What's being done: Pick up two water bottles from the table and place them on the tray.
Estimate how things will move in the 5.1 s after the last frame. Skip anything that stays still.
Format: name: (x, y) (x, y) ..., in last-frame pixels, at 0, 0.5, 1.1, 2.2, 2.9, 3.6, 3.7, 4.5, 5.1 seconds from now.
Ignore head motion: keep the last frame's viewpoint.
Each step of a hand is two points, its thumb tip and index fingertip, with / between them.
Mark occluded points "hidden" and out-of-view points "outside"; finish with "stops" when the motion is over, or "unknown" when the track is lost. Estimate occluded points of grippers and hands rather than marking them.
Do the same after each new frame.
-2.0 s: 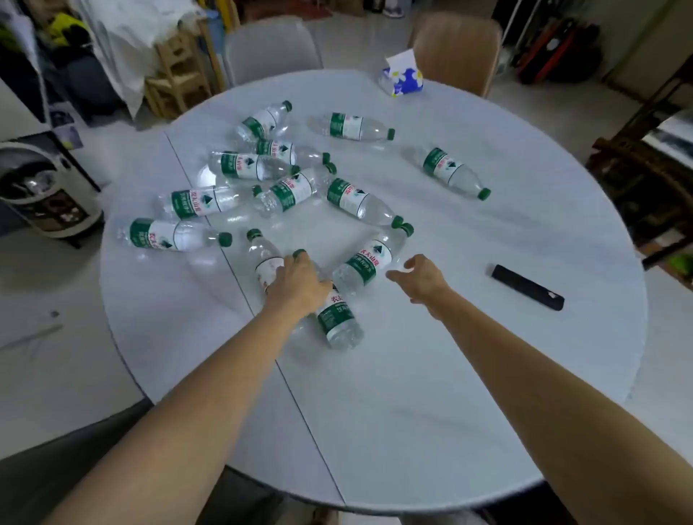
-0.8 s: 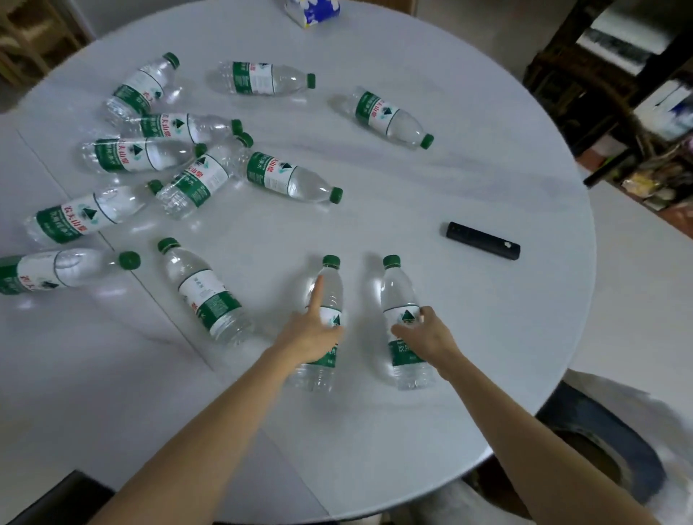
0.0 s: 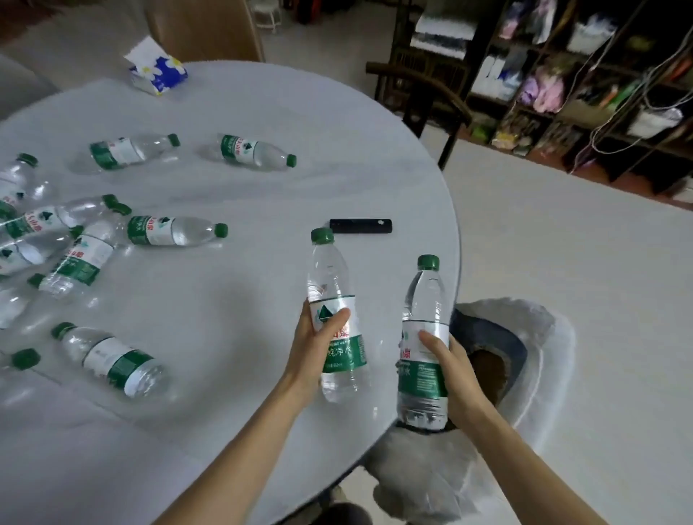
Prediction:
green-capped water bottle: (335, 319) outside outside outside outside outside outside outside outside
green-capped water bottle: (424, 344) outside outside outside outside outside outside outside outside
left hand: (350, 312)/(338, 295) outside outside outside outside outside outside outside outside
right hand: (414, 336)/(410, 331) outside outside outside outside outside outside outside outside

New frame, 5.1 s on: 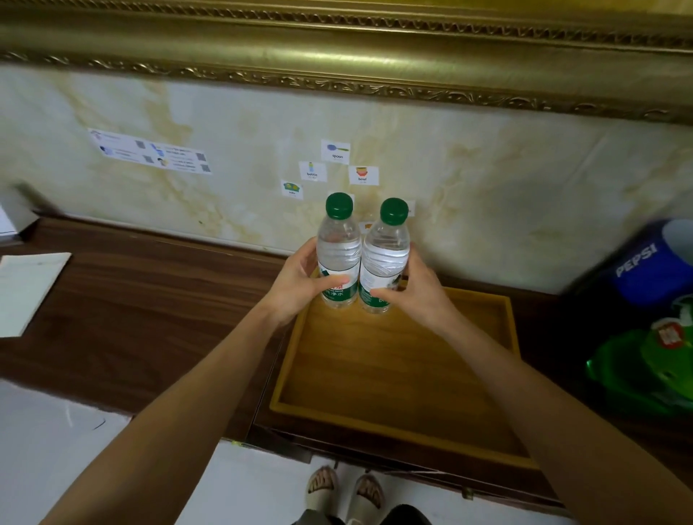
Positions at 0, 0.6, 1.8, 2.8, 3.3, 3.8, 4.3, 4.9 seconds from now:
left hand: (352, 283)/(339, 244) (242, 318)/(237, 295) unknown
right hand: (368, 293)/(385, 247) (344, 316)/(352, 299) unknown

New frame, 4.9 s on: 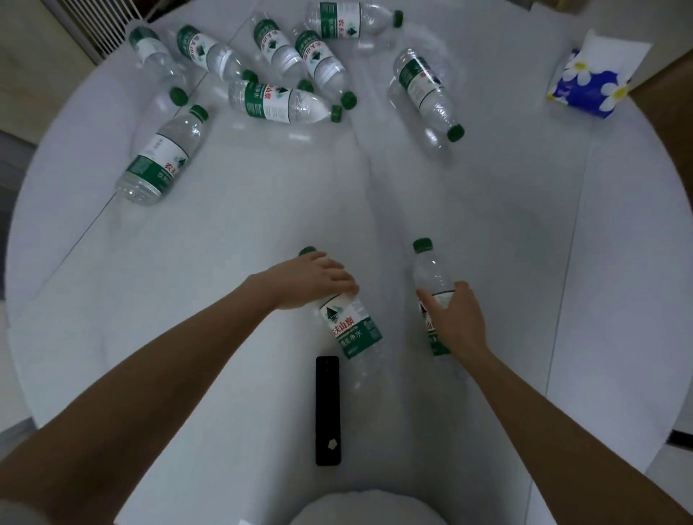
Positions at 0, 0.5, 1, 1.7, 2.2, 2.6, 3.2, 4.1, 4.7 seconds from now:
green-capped water bottle: (345, 317) (380, 305) (397, 329) outside hidden hidden hidden hidden hidden
green-capped water bottle: (439, 301) (437, 306) (472, 351) outside hidden hidden hidden hidden hidden
left hand: (324, 298)/(361, 283) (381, 280)/(349, 290) (402, 315)/(396, 303) outside unknown
right hand: (418, 290)/(445, 292) (414, 301)/(453, 292) (468, 327)/(463, 331) outside unknown

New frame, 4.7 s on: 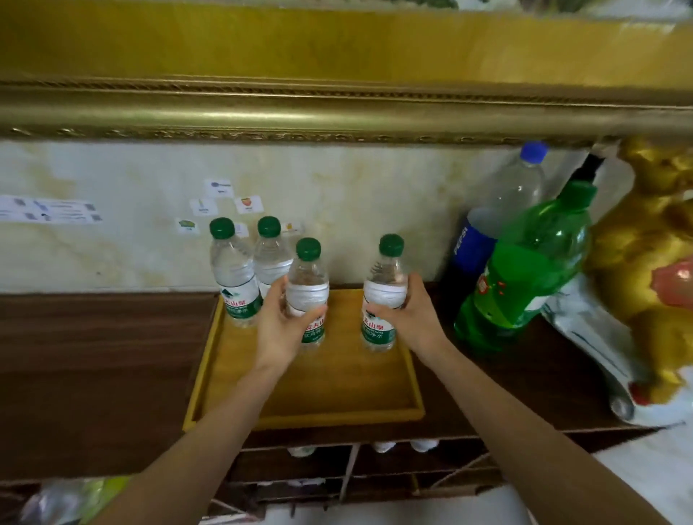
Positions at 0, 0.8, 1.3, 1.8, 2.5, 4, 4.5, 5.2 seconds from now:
green-capped water bottle: (307, 294) (311, 286) (315, 270) (316, 270) (316, 270) hidden hidden hidden
green-capped water bottle: (383, 294) (380, 291) (375, 285) (371, 277) (354, 265) hidden hidden hidden
left hand: (326, 305)/(301, 277) (323, 321)/(296, 307) (330, 304)/(301, 303) (326, 328)/(307, 317) (323, 372)/(293, 335) unknown
right hand: (366, 307)/(386, 277) (372, 332)/(387, 302) (367, 324)/(382, 294) (361, 317)/(379, 293) (345, 307)/(361, 286) unknown

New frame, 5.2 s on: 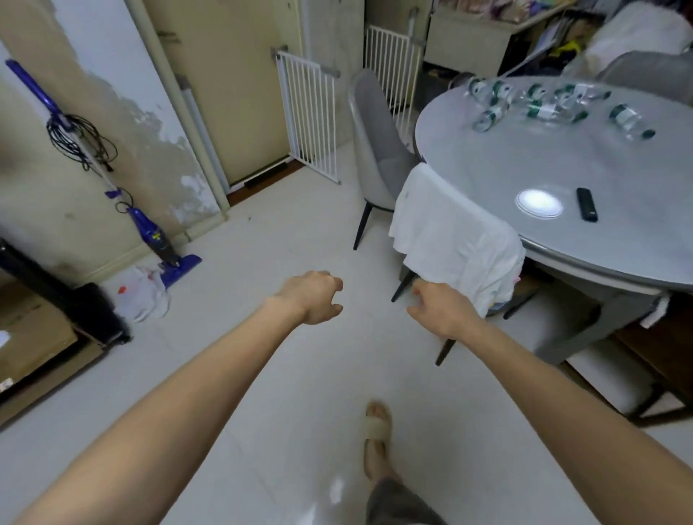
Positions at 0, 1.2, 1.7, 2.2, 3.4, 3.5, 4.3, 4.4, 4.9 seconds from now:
green-capped water bottle: hidden (480, 90) (480, 90) (480, 96) (445, 75) (446, 79) (374, 254) (382, 301) outside
green-capped water bottle: (489, 117) (489, 117) (489, 117) (493, 116) (425, 100) (417, 102) (274, 289) (272, 337) outside
left hand: (340, 302)/(339, 281) (420, 89)/(433, 80) (462, 89)/(477, 78) (473, 99)/(484, 91) (448, 72)/(448, 77) (447, 75)/(448, 82) (358, 247)/(370, 260) (366, 296)/(377, 306) outside
right hand: (410, 303)/(415, 291) (453, 104)/(468, 104) (480, 102)/(506, 101) (487, 112)/(508, 111) (430, 88)/(445, 93) (424, 89)/(434, 94) (295, 268)/(261, 291) (295, 317)/(255, 345) outside

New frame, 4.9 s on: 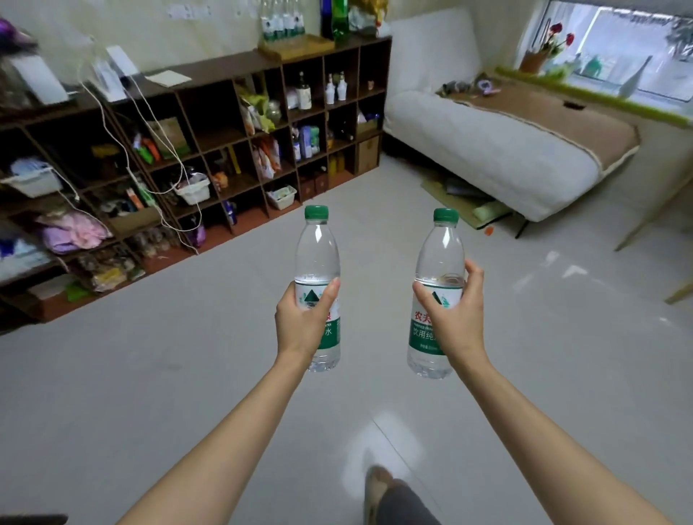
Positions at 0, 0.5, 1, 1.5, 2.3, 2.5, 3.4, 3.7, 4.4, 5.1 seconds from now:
green-capped water bottle: (317, 290) (315, 131) (310, 50) (305, 15) outside (277, 6) (276, 14) (276, 11) (278, 11) hidden
green-capped water bottle: (437, 296) (387, 129) (356, 58) (338, 28) outside (292, 2) (287, 10) (286, 9) (288, 9) hidden
left hand: (335, 281)/(325, 286) (325, 130)/(318, 136) (320, 53)/(313, 58) (309, 17)/(304, 18) (283, 11)/(272, 6) (283, 20)/(272, 13) (281, 35)/(268, 26) (281, 33)/(269, 24) (263, 48)/(256, 50) (255, 108)/(247, 115)
right hand: (415, 285)/(450, 260) (374, 126)/(393, 110) (348, 56)/(359, 53) (331, 30)/(338, 27) (293, 6)/outside (287, 15)/(290, 8) (288, 34)/(287, 25) (286, 34)/(286, 25) (274, 35)/(271, 34) (231, 94)/(221, 95)

